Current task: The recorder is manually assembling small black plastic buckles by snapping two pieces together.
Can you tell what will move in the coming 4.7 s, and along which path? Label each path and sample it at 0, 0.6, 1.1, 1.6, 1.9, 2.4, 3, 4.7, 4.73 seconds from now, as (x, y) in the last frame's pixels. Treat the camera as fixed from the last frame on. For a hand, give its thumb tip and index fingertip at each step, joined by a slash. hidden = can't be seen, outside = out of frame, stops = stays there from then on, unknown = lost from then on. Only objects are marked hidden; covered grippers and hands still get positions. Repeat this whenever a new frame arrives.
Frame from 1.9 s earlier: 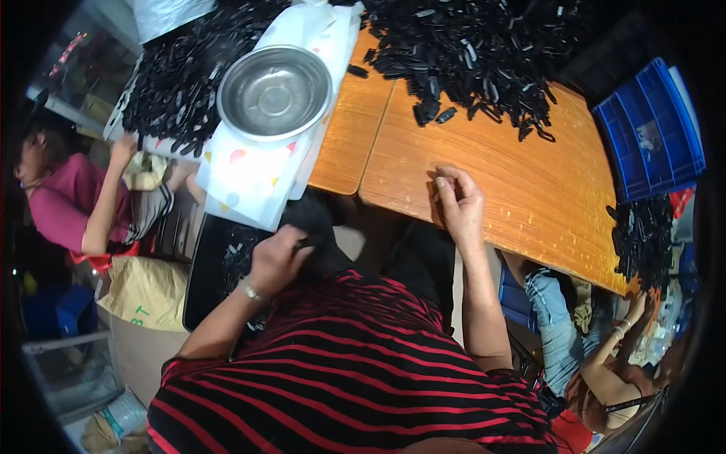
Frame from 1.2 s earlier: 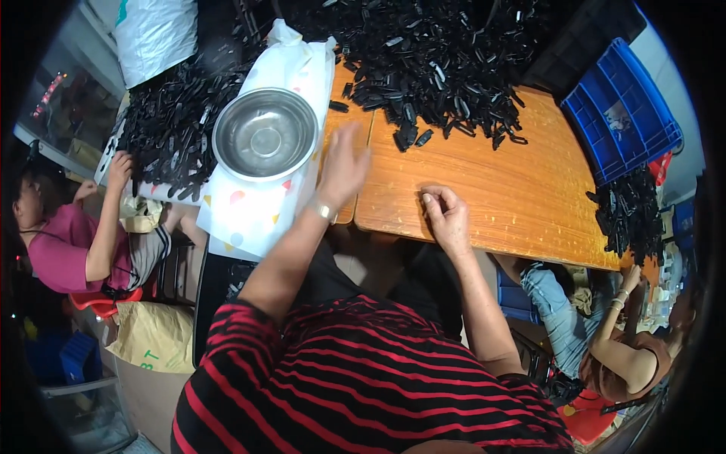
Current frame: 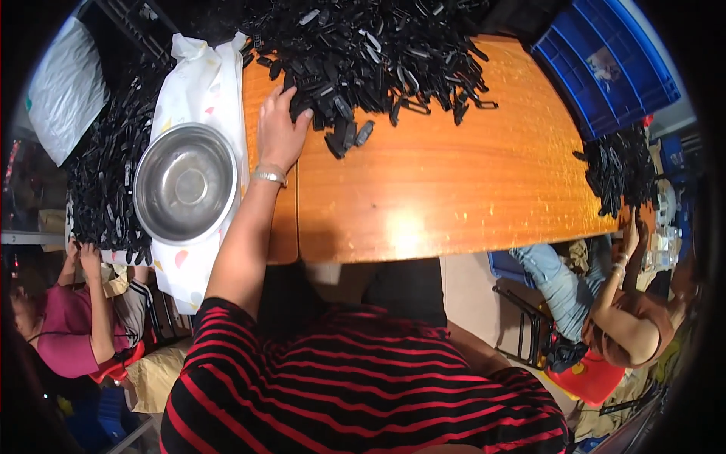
left hand: (306, 110)/(291, 87) (307, 133)/(293, 106) (306, 117)/(294, 91) (321, 131)/(308, 104) (333, 139)/(322, 110) (313, 145)/(311, 130) (328, 147)/(316, 148) (364, 187)/(377, 189) (364, 188)/(377, 194)
right hand: (424, 285)/(414, 287) (413, 240)/(406, 244) (438, 269)/(435, 266) (443, 251)/(442, 245) (405, 122)/(406, 109) (418, 121)/(422, 112) (409, 135)/(415, 122) (365, 214)/(377, 181) (363, 217)/(373, 184)

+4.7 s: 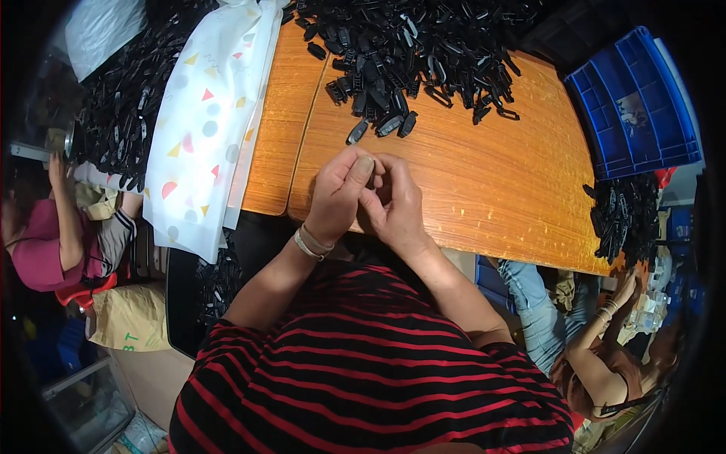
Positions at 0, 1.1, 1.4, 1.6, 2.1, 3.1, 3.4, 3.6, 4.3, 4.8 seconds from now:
black oval buckle insert: (357, 132) (367, 128) (377, 137) (373, 138) (371, 145) hidden hidden hidden hidden hidden
black buckle frame: (438, 96) (434, 107) (404, 131) (388, 143) (382, 152) hidden hidden hidden hidden hidden
left hand: (367, 156)/(379, 166) (357, 127)/(367, 119) (372, 134)/(376, 122) (371, 141)/(375, 126) (371, 154)/(375, 134) (230, 244)/(235, 248) (243, 286)/(234, 286) (263, 303)/(263, 298) (278, 311)/(273, 307) (254, 297)/(246, 296)
right hand: (359, 187)/(377, 156) (431, 116)/(431, 103) (404, 143)/(412, 129) (391, 153)/(399, 132) (378, 163)/(386, 143) (345, 199)/(340, 181) (347, 193)/(341, 185) (344, 193)/(337, 187) (344, 194)/(340, 184) (417, 136)/(415, 127)

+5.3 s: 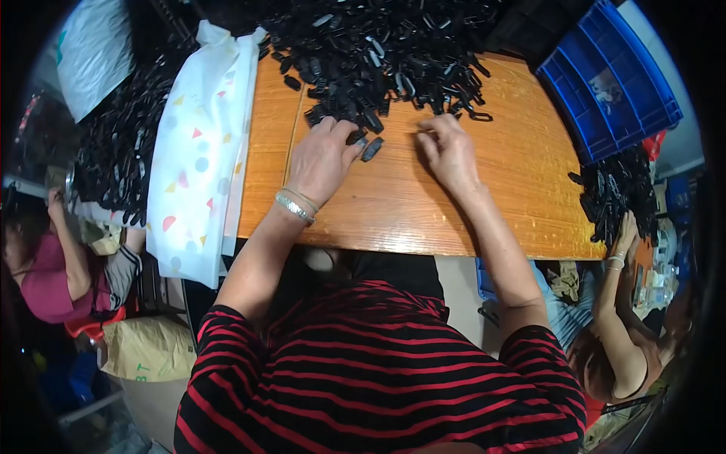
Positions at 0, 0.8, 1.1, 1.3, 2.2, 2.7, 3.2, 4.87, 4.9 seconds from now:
black buckle frame: hidden (426, 146) (419, 142) (416, 142) (384, 163) hidden hidden hidden hidden
black oval buckle insert: (372, 149) (372, 149) (372, 149) (372, 149) (372, 149) (372, 149) (389, 138) (413, 141) (416, 144)
left hand: (354, 146)/(354, 131) (358, 163)/(354, 152) (360, 173)/(351, 165) (358, 174)/(350, 166) (367, 167)/(368, 145) (367, 172)/(377, 181) (392, 140)/(383, 140) (413, 149)/(411, 138) (417, 151)/(414, 139)
right hand: (425, 135)/(426, 124) (427, 151)/(435, 146) (433, 149)/(442, 142) (423, 147)/(429, 132) (380, 171)/(386, 157) (361, 195)/(375, 168) (448, 134)/(453, 122) (416, 158)/(423, 143) (416, 159)/(423, 143)

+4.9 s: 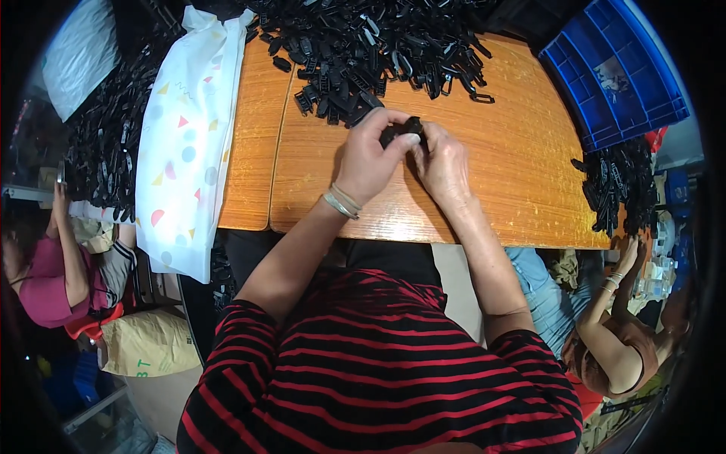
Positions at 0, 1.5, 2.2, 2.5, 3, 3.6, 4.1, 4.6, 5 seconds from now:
black oval buckle insert: (411, 126) (363, 170) hidden hidden hidden hidden hidden hidden hidden
black buckle frame: hidden (360, 125) (355, 124) (354, 133) (354, 149) (389, 156) (371, 134) hidden hidden
black oval buckle insert: hidden hidden hidden hidden hidden hidden (359, 127) (351, 146) hidden
left hand: (412, 133)/(408, 120) (349, 144)/(372, 157) (258, 216)/(258, 208) (332, 107)/(337, 95) (337, 119)/(340, 106) (340, 128)/(333, 119) (357, 137)/(355, 119) (352, 145)/(364, 141) (340, 140)/(350, 159)
right hand: (411, 141)/(418, 125) (352, 185)/(367, 154) (361, 131)/(357, 121) (364, 134)/(361, 125) (366, 146)/(363, 137) (396, 157)/(396, 141) (372, 142)/(377, 120) (357, 166)/(376, 136) (346, 182)/(354, 157)

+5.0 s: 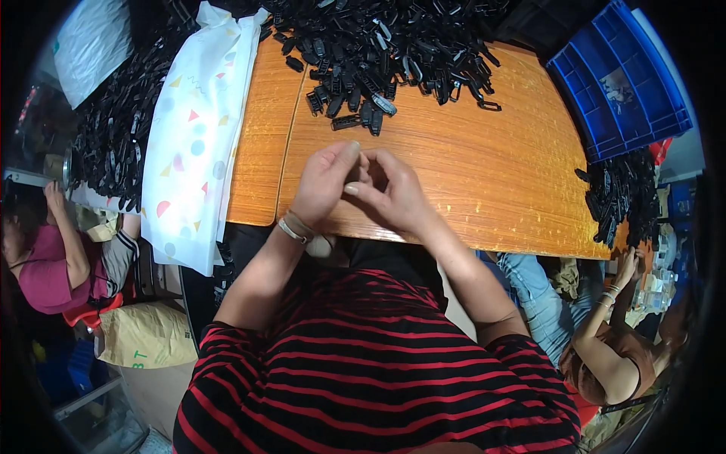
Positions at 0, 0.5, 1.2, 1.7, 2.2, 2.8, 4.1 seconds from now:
black oval buckle insert: (346, 121) (345, 123) (351, 129) (369, 125) (365, 133) (283, 223) hidden
black buckle frame: hidden hidden (440, 115) (396, 124) (379, 139) hidden hidden
black buckle frame: hidden hidden hidden hidden (416, 112) (416, 112) (383, 121)
left hand: (350, 141)/(359, 160) (355, 124)/(345, 119) (350, 139)/(340, 124) (367, 131)/(369, 119) (371, 143)/(375, 127) (277, 197)/(290, 218) (346, 143)/(338, 128)
right hand: (354, 183)/(363, 158) (439, 93)/(449, 84) (444, 126)/(452, 121) (396, 136)/(402, 117) (378, 151)/(382, 133) (310, 228)/(306, 189) (383, 133)/(386, 114)

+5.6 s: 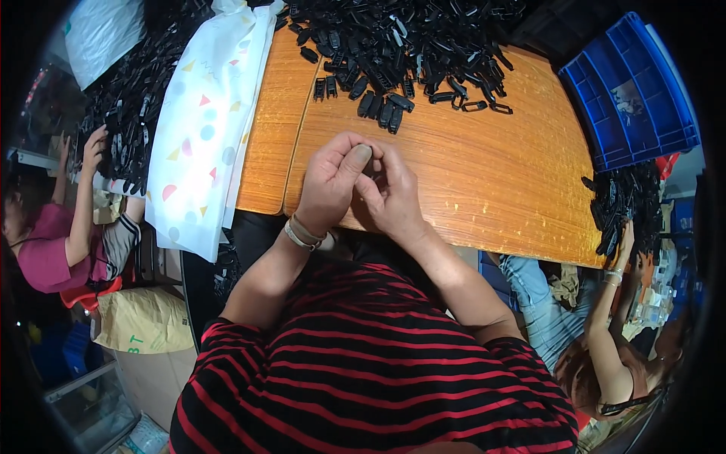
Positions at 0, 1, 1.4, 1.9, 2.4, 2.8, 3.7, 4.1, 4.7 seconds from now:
black oval buckle insert: hidden (359, 112) (362, 111) (386, 121) (380, 138) hidden hidden hidden hidden
black buckle frame: (442, 98) (445, 113) (433, 136) (400, 130) (389, 144) hidden hidden hidden hidden
black buckle frame: hidden hidden (460, 103) (460, 103) (460, 103) (460, 103) (446, 110) (443, 143) (440, 135)
left hand: (365, 146)/(377, 150) (350, 107)/(347, 103) (359, 116)/(353, 105) (381, 130)/(385, 116) (378, 135)/(386, 127) (379, 133)/(388, 152) (367, 114)/(362, 108) (369, 122)/(366, 112) (374, 128)/(373, 122)
right hand: (350, 174)/(365, 142) (440, 124)/(450, 117) (433, 138)/(443, 133) (396, 135)/(405, 122) (377, 154)/(396, 129) (370, 170)/(385, 148) (453, 122)/(454, 119) (449, 134)/(447, 135) (429, 142)/(446, 134)

